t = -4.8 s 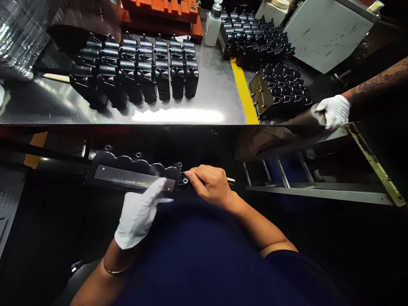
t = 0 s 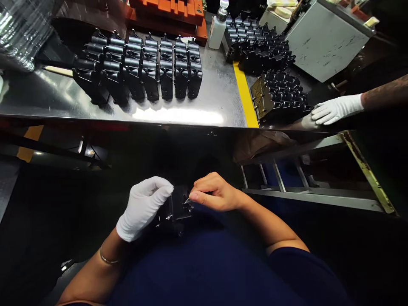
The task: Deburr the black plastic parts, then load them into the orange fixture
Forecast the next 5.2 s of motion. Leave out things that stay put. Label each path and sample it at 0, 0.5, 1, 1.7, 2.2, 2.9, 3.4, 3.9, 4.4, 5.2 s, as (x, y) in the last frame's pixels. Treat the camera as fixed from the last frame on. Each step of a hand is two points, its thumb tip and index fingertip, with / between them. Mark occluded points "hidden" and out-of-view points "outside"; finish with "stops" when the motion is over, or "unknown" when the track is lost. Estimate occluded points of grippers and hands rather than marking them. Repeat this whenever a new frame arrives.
black plastic housing: (175, 209) (173, 200) (176, 207) (174, 194) (176, 194) (172, 189) (171, 191) (174, 187) (176, 186) (180, 159)
slim deburring knife: (201, 190) (206, 185) (205, 188) (207, 181) (208, 183) (210, 173) (205, 178) (211, 181) (210, 182) (210, 176)
left hand: (173, 184)/(169, 190) (171, 180)/(167, 185) (174, 187)/(173, 193) (170, 173)/(168, 179) (171, 171)/(169, 180) (170, 160)/(172, 174) (168, 160)/(172, 172) (167, 164)/(167, 174) (166, 165)/(165, 174) (159, 131)/(165, 137)
right hand: (191, 195)/(198, 206) (190, 188)/(191, 196) (191, 222)/(200, 206) (181, 201)/(198, 192) (185, 199)/(202, 198) (191, 171)/(193, 177) (188, 180)/(188, 186) (191, 183)/(200, 195) (183, 209)/(205, 199) (184, 182)/(189, 160)

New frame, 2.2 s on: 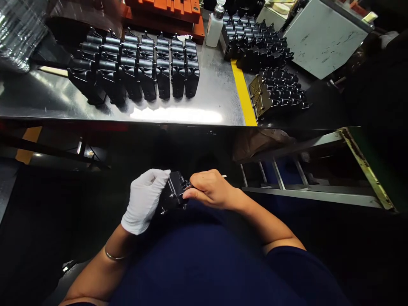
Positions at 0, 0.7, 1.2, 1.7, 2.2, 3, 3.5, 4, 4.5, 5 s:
black plastic housing: (174, 193) (170, 188) (170, 190) (172, 186) (174, 186) (178, 158) (203, 70) (206, 67) stops
black plastic housing: (260, 97) (260, 97) (260, 97) (260, 97) (260, 97) (260, 97) (260, 97) (261, 100) (175, 143) (175, 151)
slim deburring knife: (206, 182) (208, 172) (203, 177) (209, 180) (208, 181) (209, 174) (209, 165) (209, 157) (209, 150) (210, 125)
left hand: (169, 171)/(167, 179) (167, 159)/(170, 173) (166, 160)/(170, 172) (164, 164)/(165, 174) (164, 165)/(163, 173) (156, 130)/(162, 137) (164, 149)/(165, 151) (186, 147)/(186, 151) (178, 135)/(179, 132) (176, 145)/(177, 149)
right hand: (183, 198)/(200, 197) (189, 170)/(191, 176) (186, 179)/(186, 185) (189, 183)/(198, 194) (181, 208)/(203, 198) (182, 181)/(187, 159) (203, 64)/(208, 61) (268, 108)/(272, 104) (197, 144)/(198, 142) (188, 119)/(192, 125)

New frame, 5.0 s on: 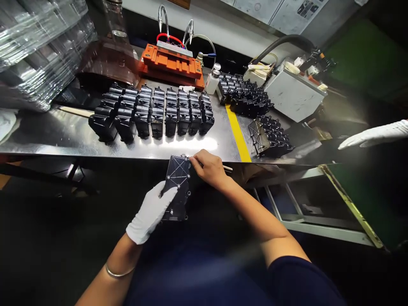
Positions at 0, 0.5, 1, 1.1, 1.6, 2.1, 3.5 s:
slim deburring knife: (210, 163) (212, 162) (214, 165) (215, 164) (214, 164) (215, 172) (216, 171)
right hand: (191, 158)/(194, 162) (193, 157)/(196, 162) (193, 160)/(197, 165) (193, 159)/(197, 165) (192, 157)/(197, 163) (194, 167)/(198, 172) (194, 169)/(198, 174)

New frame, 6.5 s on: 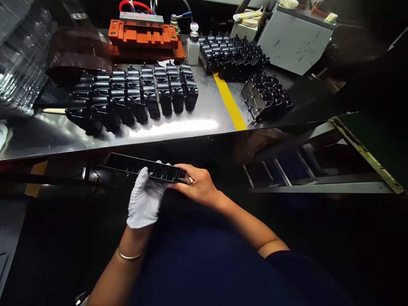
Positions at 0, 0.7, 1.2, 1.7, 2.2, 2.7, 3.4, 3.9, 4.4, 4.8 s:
black plastic housing: (147, 169) (103, 187) (118, 174) (145, 175) (165, 188) (160, 208) (155, 225) (164, 212) (167, 193) (168, 193)
slim deburring knife: (190, 179) (191, 175) (187, 182) (190, 197) (188, 178) (199, 164) (199, 167) (201, 175) (205, 171) (211, 178)
left hand: (148, 169)/(150, 167) (137, 173)/(112, 168) (139, 174)/(126, 168) (143, 169)/(145, 170) (167, 182)/(167, 175) (162, 200)/(172, 190) (158, 210)/(177, 207) (169, 203)/(176, 189) (173, 194)/(165, 180) (173, 206)/(156, 185)
right hand: (170, 184)/(173, 168) (185, 174)/(185, 179) (178, 183)/(176, 182) (181, 204)/(178, 200) (179, 182)/(179, 180) (189, 170)/(189, 168) (188, 182)/(187, 178) (184, 170)/(182, 176) (190, 172)/(190, 175) (185, 196)/(202, 189)

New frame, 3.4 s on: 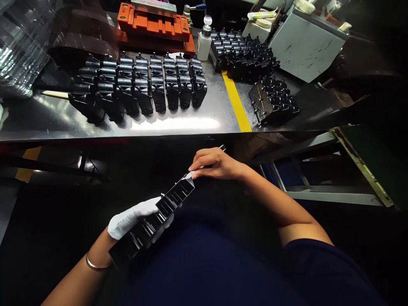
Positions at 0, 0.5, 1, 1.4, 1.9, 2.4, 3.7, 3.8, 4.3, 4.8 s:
black plastic housing: (155, 218) (165, 207) (168, 187) (169, 188) (174, 193) (169, 190) (171, 206) (171, 207) (171, 207) (174, 203)
slim deburring knife: (203, 164) (204, 172) (209, 168) (215, 177) (214, 183) (214, 179) (206, 182) (206, 183) (208, 183) (208, 190)
left hand: (160, 205)/(177, 202) (171, 198)/(178, 185) (175, 189)/(166, 175) (172, 201)/(157, 179) (175, 208)/(166, 181) (172, 199)/(163, 183) (169, 204)/(171, 194) (169, 201)/(172, 193) (170, 200)/(175, 192) (174, 202)/(175, 188)
right hand: (192, 178)/(190, 174) (188, 166)/(185, 172) (195, 169)/(194, 172) (188, 193)/(205, 187) (189, 206)/(208, 193) (200, 186)/(203, 189) (186, 223)/(201, 197) (185, 220)/(199, 195) (185, 216)/(204, 196) (197, 212)/(204, 199)

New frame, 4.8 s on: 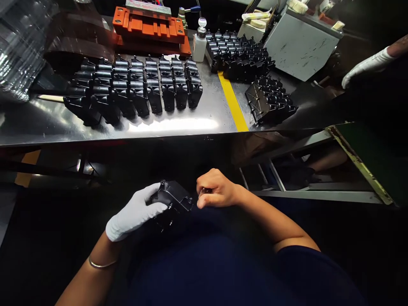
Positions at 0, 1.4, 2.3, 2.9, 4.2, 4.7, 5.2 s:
black plastic housing: (171, 204) (160, 182) (161, 186) (160, 194) (166, 215) (151, 182) (150, 186)
slim deburring knife: (204, 190) (197, 168) (196, 179) (200, 203) (209, 178) (200, 177) (198, 168)
left hand: (170, 204)/(172, 189) (160, 183)/(163, 168) (157, 187)/(163, 173) (159, 205)/(166, 185) (168, 192)/(172, 191) (154, 183)/(153, 176) (153, 189)/(149, 180)
right hand: (192, 212)/(200, 199) (195, 168)/(185, 162) (188, 182)/(185, 182) (191, 240)/(204, 215) (196, 196)/(187, 168) (182, 181)/(180, 181) (187, 171)/(185, 173)

